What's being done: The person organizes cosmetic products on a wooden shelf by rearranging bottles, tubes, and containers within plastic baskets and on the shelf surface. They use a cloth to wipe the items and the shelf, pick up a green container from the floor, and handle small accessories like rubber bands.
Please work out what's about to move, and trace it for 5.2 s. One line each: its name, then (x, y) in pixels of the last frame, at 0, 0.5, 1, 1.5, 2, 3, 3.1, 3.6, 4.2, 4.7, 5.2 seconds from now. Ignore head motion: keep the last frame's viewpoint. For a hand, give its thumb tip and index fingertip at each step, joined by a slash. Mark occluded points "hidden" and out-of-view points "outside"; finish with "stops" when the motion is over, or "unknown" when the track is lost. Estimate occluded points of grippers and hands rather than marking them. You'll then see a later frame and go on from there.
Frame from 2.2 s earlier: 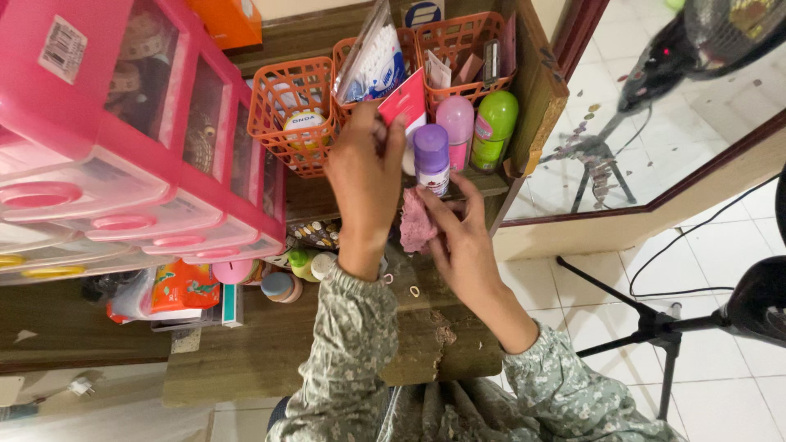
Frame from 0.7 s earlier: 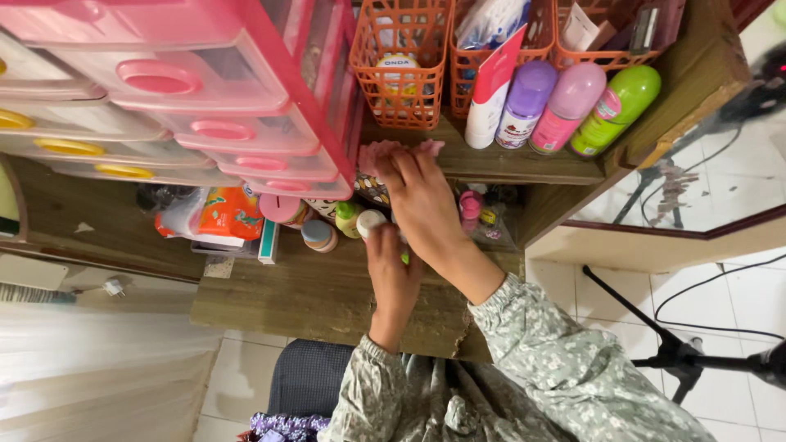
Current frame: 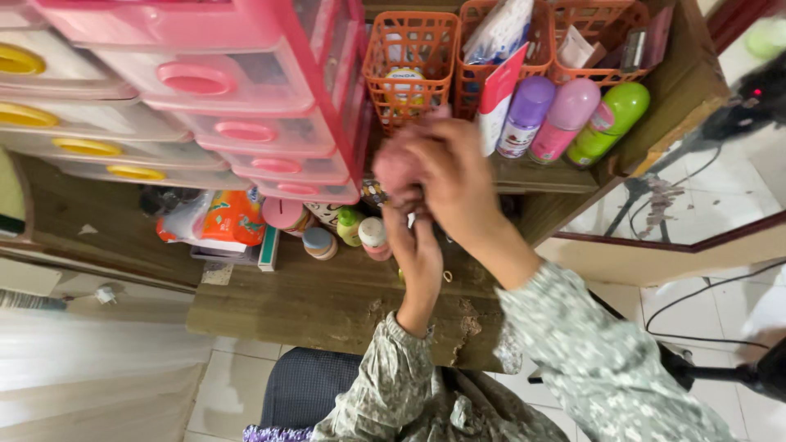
pink cloth: (398, 166) (401, 187) (463, 211) (571, 214) outside (760, 259) (699, 237) (695, 241) (636, 210) (611, 200) (540, 156)
red and white tube: (499, 101) (499, 101) (499, 101) (499, 101) (499, 101) (499, 101) (499, 101) (499, 101) (499, 101) (499, 101) (529, 97)
pink roll-on bottle: (564, 120) (564, 120) (564, 120) (564, 120) (564, 120) (557, 141) (576, 135) (604, 95) (614, 104) (627, 105) (627, 105)
yellow bottle with green cap: hidden hidden (405, 263) (433, 267) (433, 267) hidden hidden hidden hidden hidden hidden
left hand: (422, 211)/(415, 195) (385, 227)/(390, 217) (410, 247)/(418, 238) (537, 216)/(555, 196) (515, 234)/(534, 222) (543, 155)/(541, 122) (560, 158)/(556, 126) (589, 129)/(571, 76) (604, 137)/(575, 101) (504, 151)/(474, 136) (523, 135)/(493, 105)
right hand: (423, 171)/(414, 142) (416, 177)/(400, 166) (473, 214)/(454, 198) (602, 227)/(584, 198) outside (752, 225)/(740, 205) (706, 234)/(689, 223) (731, 227)/(715, 221) (653, 197)/(642, 193) (612, 212)/(627, 206) (554, 191)/(546, 163)

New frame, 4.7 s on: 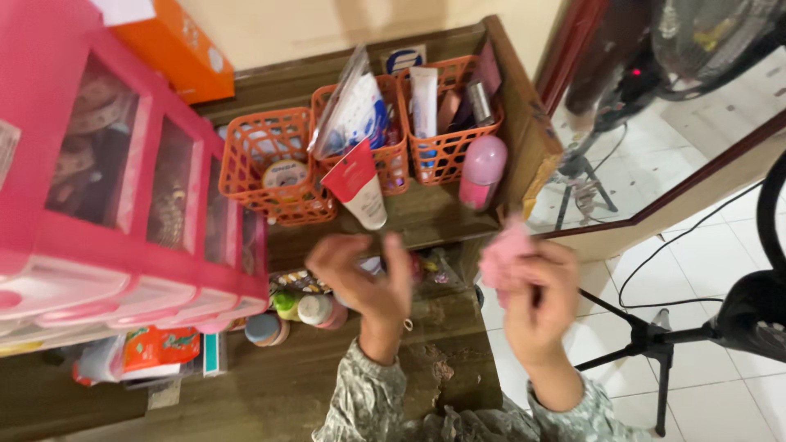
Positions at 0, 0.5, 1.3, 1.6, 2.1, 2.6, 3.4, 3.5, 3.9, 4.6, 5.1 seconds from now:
pink cloth: (505, 255) (432, 221) (428, 210) (422, 222) (420, 260) (441, 219) (441, 208) (421, 212) (445, 271) (455, 278) (429, 315)
red and white tube: (357, 185) (392, 182) (444, 161) stops
yellow bottle with green cap: hidden hidden (368, 373) (371, 372) (382, 336) (389, 216) (400, 183) stops
pink rubber band: (374, 319) (374, 319) (374, 319) (374, 319) (374, 319) (374, 319) (374, 319) (374, 319) (376, 311) (380, 301) (381, 318)
pale yellow rubber band: (408, 324) (408, 324) (408, 324) (408, 324) (408, 324) (408, 324) (408, 324) (408, 324) (408, 324) (408, 324) (381, 317)
left hand: (395, 226)/(358, 223) (411, 205)/(374, 183) (374, 369)/(362, 337) (386, 393)/(364, 359) (388, 355)/(372, 330) (393, 235)/(356, 202) (391, 225)/(365, 196) (375, 234)/(358, 209) (356, 279)/(359, 269) (397, 320)/(396, 313) (380, 320)/(380, 315)
right hand: (510, 265)/(519, 260) (457, 250)/(438, 229) (442, 246)/(423, 230) (438, 258)/(419, 238) (444, 282)/(423, 265) (462, 259)/(444, 229) (454, 242)/(438, 217) (435, 256)/(413, 228) (451, 289)/(438, 274) (453, 301)/(438, 287) (437, 324)/(411, 316)

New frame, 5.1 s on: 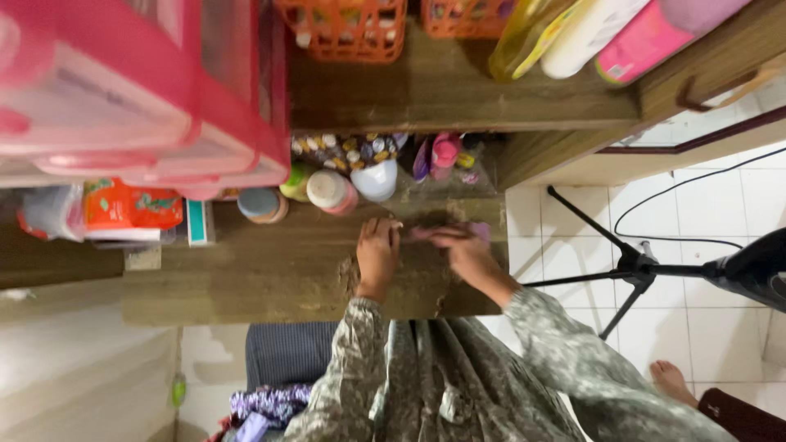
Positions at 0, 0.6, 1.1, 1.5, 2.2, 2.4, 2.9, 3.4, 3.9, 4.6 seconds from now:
pink cloth: (448, 232) (469, 187) (437, 205) (445, 298) (421, 247) (389, 243) (329, 254) (301, 229) (152, 222) (244, 268)
pink rubber band: (395, 226) (416, 213) (398, 215) (415, 213) (408, 199) stops
pale yellow rubber band: (399, 226) (420, 212) (402, 214) (418, 213) (381, 246) stops
left hand: (394, 227)/(395, 222) (418, 219)/(416, 210) (400, 217)/(399, 211) (415, 217)/(417, 212) (366, 279)/(368, 265) (336, 276)/(338, 266) (320, 275)/(315, 264) (283, 292)/(276, 279) (205, 297)/(179, 287) (233, 288)/(225, 274)
right hand: (455, 243)/(428, 229) (482, 227)/(461, 203) (438, 226)/(412, 199) (437, 313)/(409, 315) (443, 264)/(420, 249) (395, 264)/(377, 240) (333, 273)/(316, 254) (296, 260)/(274, 238) (155, 260)/(123, 240) (260, 281)/(261, 283)

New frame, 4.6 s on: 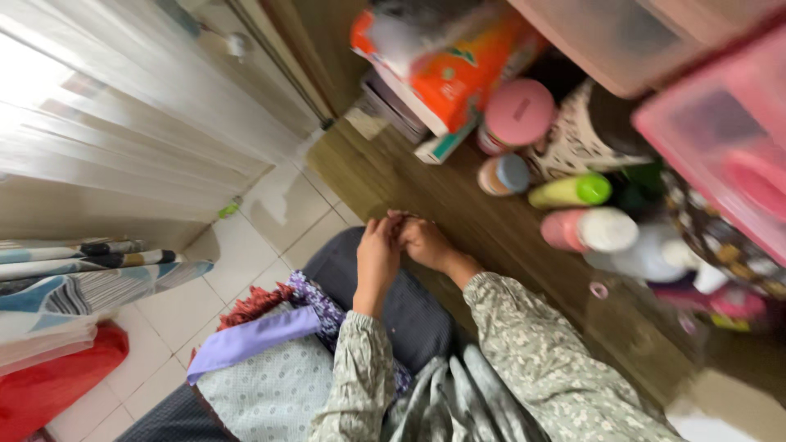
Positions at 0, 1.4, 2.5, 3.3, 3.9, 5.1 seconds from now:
pink cloth: (398, 221) (575, 348) outside outside outside (283, 346)
left hand: (393, 234)/(397, 218) (547, 392)/(554, 359) outside/(507, 432) outside outside (261, 339)/(265, 332)
right hand: (400, 241)/(398, 244) (567, 366)/(553, 362) (520, 428)/(506, 422) outside outside (288, 340)/(289, 330)

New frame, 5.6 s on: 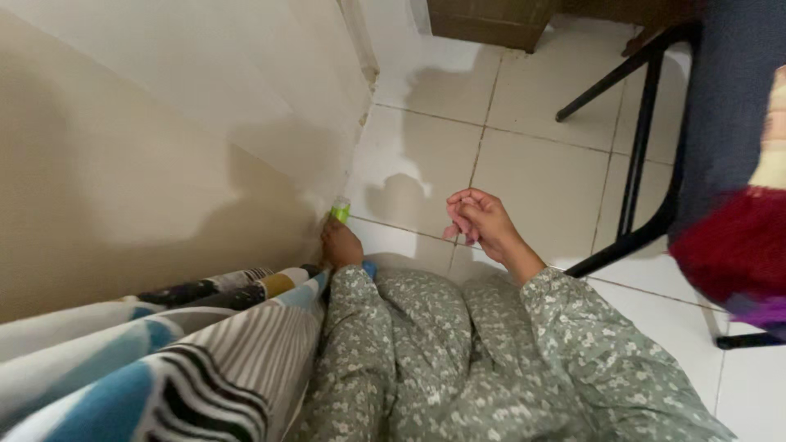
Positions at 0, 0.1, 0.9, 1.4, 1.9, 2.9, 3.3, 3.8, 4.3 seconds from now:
pink cloth: (459, 223) (457, 218) (448, 208) (590, 421) outside outside outside outside hidden
lime green roll-on bottle: (340, 212) (341, 212) (428, 194) (669, 376) hidden outside outside outside hidden
left hand: (342, 226)/(332, 214) (340, 224)/(329, 215) (428, 201)/(420, 188) (624, 389)/(650, 324) unknown
right hand: (459, 207)/(451, 204) (457, 203)/(448, 201) (435, 215)/(440, 179) (625, 388)/(577, 340) unknown

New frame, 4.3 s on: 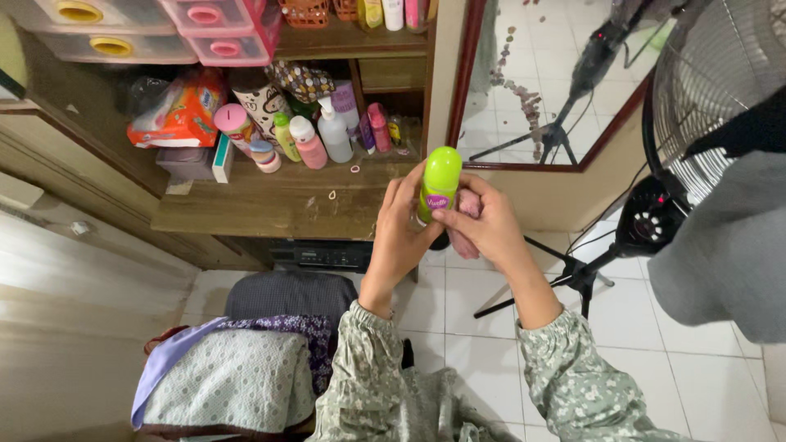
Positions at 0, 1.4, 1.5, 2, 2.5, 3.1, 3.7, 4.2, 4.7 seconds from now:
pink cloth: (465, 223) (418, 73) (417, 73) (416, 67) (397, 64) (397, 63) (396, 110) (406, 179) (415, 196)
red and white tube: (393, 14) (393, 14) (393, 14) (398, 6) (370, 18) stops
lime green roll-on bottle: (440, 184) (413, 62) (411, 62) (410, 54) (399, 37) (401, 31) (400, 24) stops
yellow bottle with green cap: (370, 14) (327, 16) (327, 22) (327, 22) (327, 22) (327, 22) (327, 26) (388, 140) (415, 167)
left hand: (443, 217)/(427, 162) (335, 37)/(306, 19) (336, 38)/(315, 30) (396, 30)/(382, 24) (371, 39)/(357, 30) (375, 37)/(365, 26) (344, 47)/(314, 28) (395, 151)/(379, 139) (416, 179)/(407, 169)
right hand: (438, 211)/(446, 179) (398, 68)/(426, 52) (397, 66)/(426, 51) (396, 62)/(420, 47) (390, 56)/(397, 46) (393, 56)/(396, 39) (387, 105)/(390, 93) (404, 166)/(407, 160) (417, 182)/(422, 178)

